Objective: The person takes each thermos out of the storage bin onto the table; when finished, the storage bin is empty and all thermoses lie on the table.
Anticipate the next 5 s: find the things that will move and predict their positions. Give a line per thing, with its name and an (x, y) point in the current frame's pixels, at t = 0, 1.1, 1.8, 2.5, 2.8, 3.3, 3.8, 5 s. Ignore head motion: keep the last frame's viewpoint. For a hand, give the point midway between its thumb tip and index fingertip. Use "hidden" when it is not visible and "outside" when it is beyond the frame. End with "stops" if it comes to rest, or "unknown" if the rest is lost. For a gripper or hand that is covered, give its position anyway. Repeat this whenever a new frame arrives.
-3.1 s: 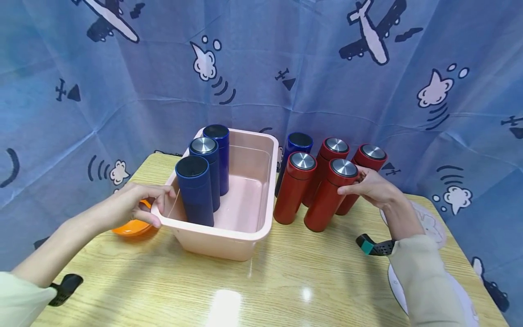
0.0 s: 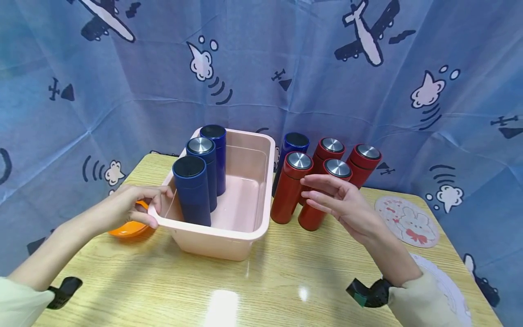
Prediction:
navy thermos with black lid: (193, 192) (193, 192) (193, 192) (191, 192) (192, 193) (200, 194) (202, 195) (215, 197)
right hand: (315, 187) (217, 171) (214, 180) (212, 182) (209, 181) (210, 181) (210, 185) (218, 187)

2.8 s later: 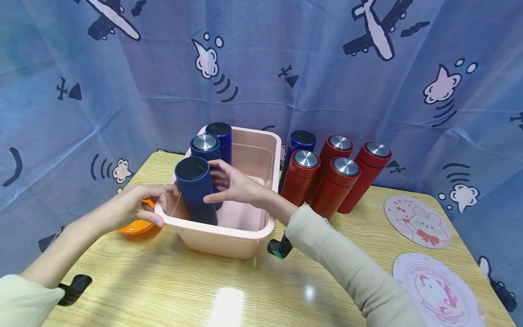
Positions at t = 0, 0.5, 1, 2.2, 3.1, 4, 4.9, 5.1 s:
navy thermos with black lid: (197, 192) (205, 193) (207, 194) (220, 197) (233, 189) (269, 159) (336, 173) (338, 182)
right hand: (214, 180) (215, 180) (215, 183) (223, 186) (240, 175) (285, 135) (356, 155) (356, 167)

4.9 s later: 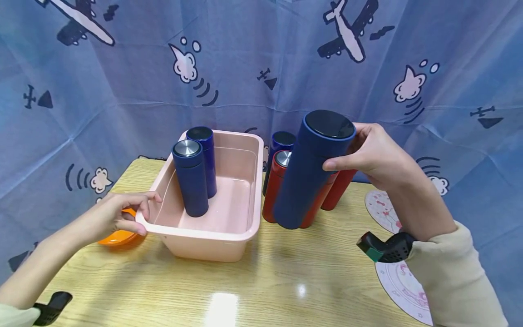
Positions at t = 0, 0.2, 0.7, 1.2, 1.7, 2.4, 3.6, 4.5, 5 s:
navy thermos with black lid: (309, 170) (311, 179) (307, 206) (315, 215) (334, 216) (354, 211) (345, 199) stops
right hand: (328, 153) (329, 164) (324, 192) (335, 200) (355, 201) (375, 198) (365, 188) (366, 193) (379, 189)

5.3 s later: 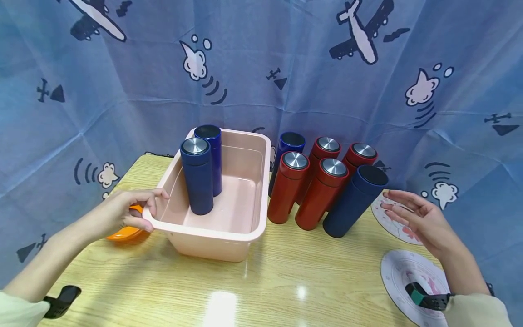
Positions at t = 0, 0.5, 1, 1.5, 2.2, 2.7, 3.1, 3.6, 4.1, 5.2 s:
right hand: (397, 199) (376, 201) (334, 185) (289, 141) (232, 131) (214, 131) (207, 136) (207, 144) (202, 154) (196, 164)

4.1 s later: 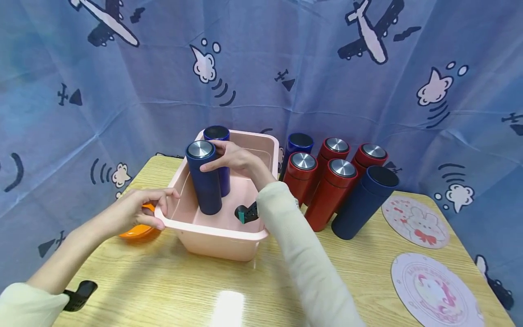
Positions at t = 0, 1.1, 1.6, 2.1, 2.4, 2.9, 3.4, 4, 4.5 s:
navy thermos with silver lid: (205, 178) (205, 180) (209, 180) (220, 177) (223, 169) (228, 163) (258, 153) (317, 165) (329, 189)
right hand: (211, 155) (205, 164) (212, 166) (223, 157) (226, 148) (233, 137) (268, 126) (336, 140) (348, 171)

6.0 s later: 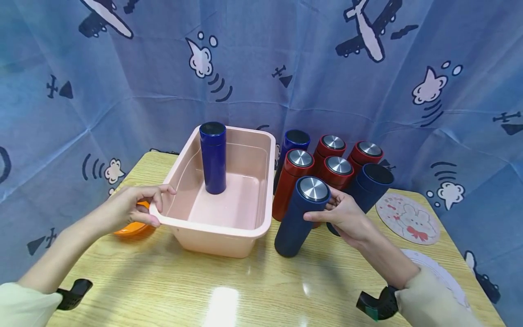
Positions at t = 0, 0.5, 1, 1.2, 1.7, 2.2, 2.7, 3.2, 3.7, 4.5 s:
navy thermos with silver lid: (299, 217) (293, 210) (290, 209) stops
right hand: (315, 200) (310, 190) (306, 190) (306, 191) (306, 194) (310, 195) (319, 195) (341, 191) (341, 180) (285, 135)

